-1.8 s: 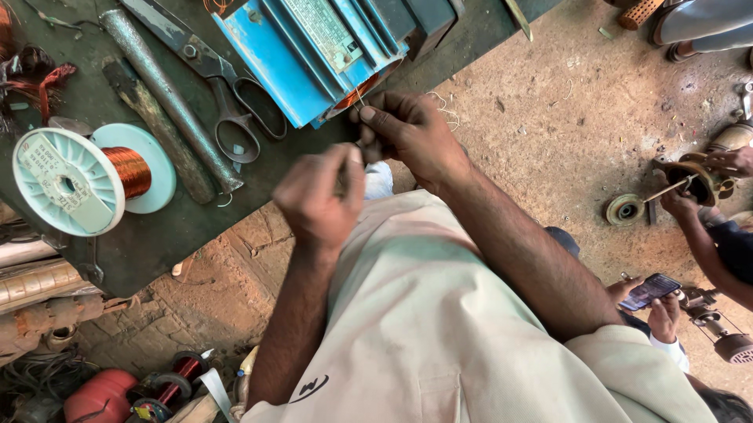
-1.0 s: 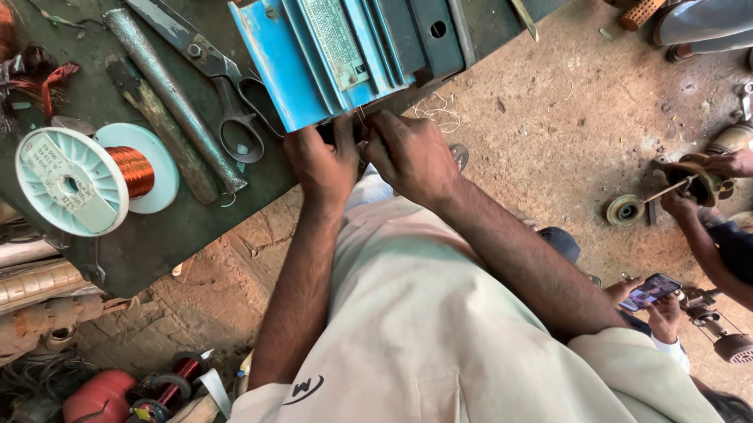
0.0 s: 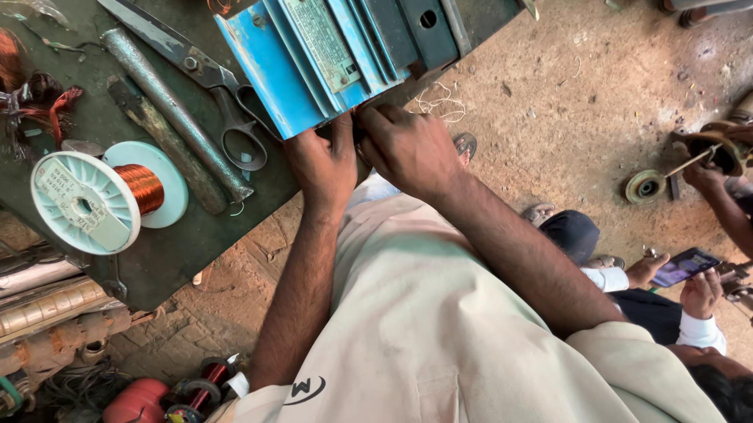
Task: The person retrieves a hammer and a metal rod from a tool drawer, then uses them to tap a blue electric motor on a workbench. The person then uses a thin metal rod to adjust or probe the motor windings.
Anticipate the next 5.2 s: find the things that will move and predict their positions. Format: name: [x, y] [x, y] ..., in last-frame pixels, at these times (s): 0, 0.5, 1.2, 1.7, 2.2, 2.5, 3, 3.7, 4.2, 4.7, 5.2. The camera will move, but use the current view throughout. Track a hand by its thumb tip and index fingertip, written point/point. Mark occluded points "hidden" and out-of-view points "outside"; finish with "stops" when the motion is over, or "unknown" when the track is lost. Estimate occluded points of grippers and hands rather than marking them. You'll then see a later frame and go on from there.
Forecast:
thin white binding string: hidden hidden [365, 128] [364, 127] [364, 126] [361, 125] [363, 126] [372, 124] [375, 131] [374, 128] [375, 143]
left hand: [346, 104]/[334, 100] [345, 115]/[325, 109] [360, 146]/[357, 134] [361, 139]/[364, 132] [362, 139]/[364, 131] [359, 142]/[359, 135] [363, 146]/[366, 131] [371, 144]/[370, 132] [376, 150]/[375, 136] [374, 149]/[375, 137] [370, 144]/[371, 119]
right hand: [367, 139]/[367, 118] [365, 144]/[359, 129] [377, 162]/[375, 147] [395, 159]/[391, 140] [391, 157]/[367, 145] [394, 158]/[366, 147] [388, 170]/[378, 162] [392, 136]/[409, 111] [431, 126]/[428, 118] [398, 130]/[393, 119] [391, 170]/[398, 173]

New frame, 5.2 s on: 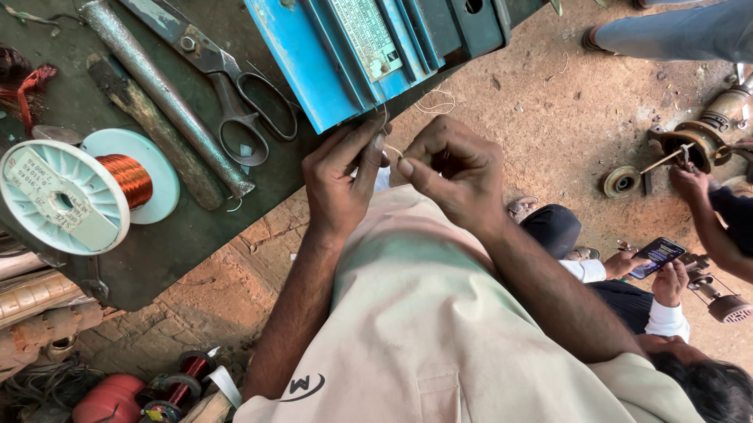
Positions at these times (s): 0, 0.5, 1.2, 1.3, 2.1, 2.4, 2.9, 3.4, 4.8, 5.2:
thin white binding string: [387, 136] [394, 115] [379, 137] [380, 136] [408, 134] [389, 126] [376, 137] [378, 137] [360, 128] [363, 127]
left hand: [380, 137]/[383, 110] [369, 128]/[367, 108] [367, 131]/[360, 120] [367, 131]/[361, 120] [375, 132]/[374, 116] [365, 137]/[356, 121] [361, 135]/[356, 128] [362, 134]/[356, 123] [357, 133]/[352, 119] [356, 133]/[351, 117]
right hand: [405, 165]/[410, 168] [407, 141]/[409, 153] [393, 123]/[397, 135] [393, 122]/[404, 135] [422, 137]/[443, 151] [408, 136]/[416, 149] [390, 126]/[387, 138] [392, 115]/[388, 121] [396, 145]/[393, 108] [397, 145]/[393, 102]

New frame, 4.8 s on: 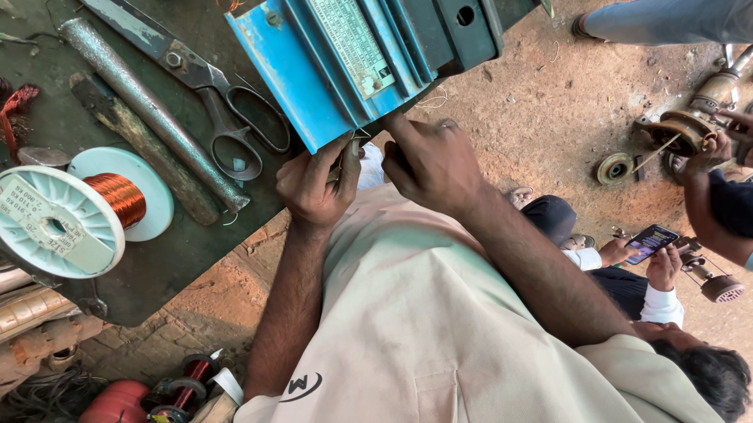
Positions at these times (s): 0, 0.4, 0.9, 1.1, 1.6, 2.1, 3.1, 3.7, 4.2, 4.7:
blue electric motor: [360, 60] [360, 60] [360, 60] [360, 60] [360, 60] [360, 60] [360, 60] [357, 50] [350, 44] [350, 44]
thin white binding string: [354, 134] [357, 133] [358, 131] [359, 129] [357, 126] [359, 125] [364, 121] [361, 112] stops
left hand: [351, 139]/[346, 126] [351, 138]/[345, 124] [352, 139]/[346, 125] [351, 138]/[346, 125] [355, 137]/[344, 125] [355, 134]/[345, 124] [363, 133]/[349, 123] [363, 125]/[353, 117] [363, 134]/[359, 116] [360, 127]/[347, 110]
right hand: [392, 148]/[387, 111] [392, 148]/[387, 106] [388, 149]/[383, 100] [391, 149]/[386, 98] [389, 145]/[381, 92] [415, 108]/[420, 79] [406, 101]/[412, 93] [388, 113]/[389, 103] [374, 122]/[370, 111] [375, 117]/[371, 119]

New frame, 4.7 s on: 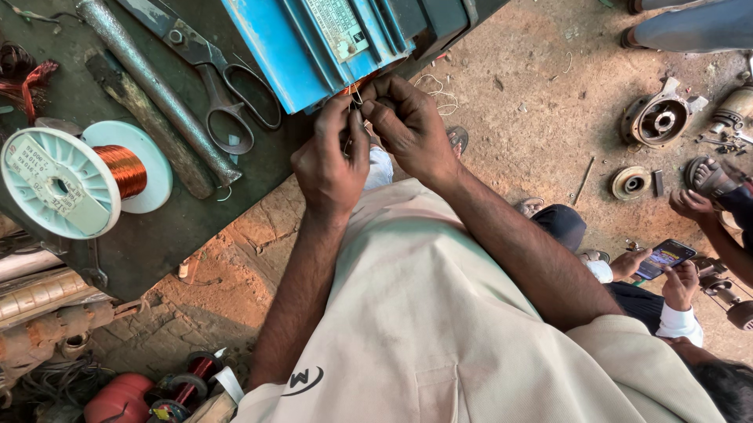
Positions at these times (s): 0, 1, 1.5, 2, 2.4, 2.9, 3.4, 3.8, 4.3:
blue electric motor: [342, 28] [342, 28] [338, 31] [339, 32] [334, 37] [334, 37] [306, 50] [314, 54] [351, 10]
thin white binding string: [356, 98] [354, 104] [358, 102] [363, 152] [355, 109] [368, 118] [327, 102] [339, 113] [353, 102]
left hand: [353, 112]/[339, 95] [351, 108]/[343, 94] [369, 147]/[362, 134] [370, 157]/[363, 137] [337, 157]/[323, 144] [347, 104]/[339, 89] [320, 116]/[317, 99] [326, 128]/[319, 120] [271, 82]/[244, 60]
right hand: [368, 104]/[365, 107] [364, 110]/[364, 102] [365, 83]/[372, 91] [368, 74]/[369, 89] [372, 114]/[376, 113] [383, 101]/[385, 91] [335, 118]/[344, 106] [359, 140]/[370, 126] [443, 64]/outside

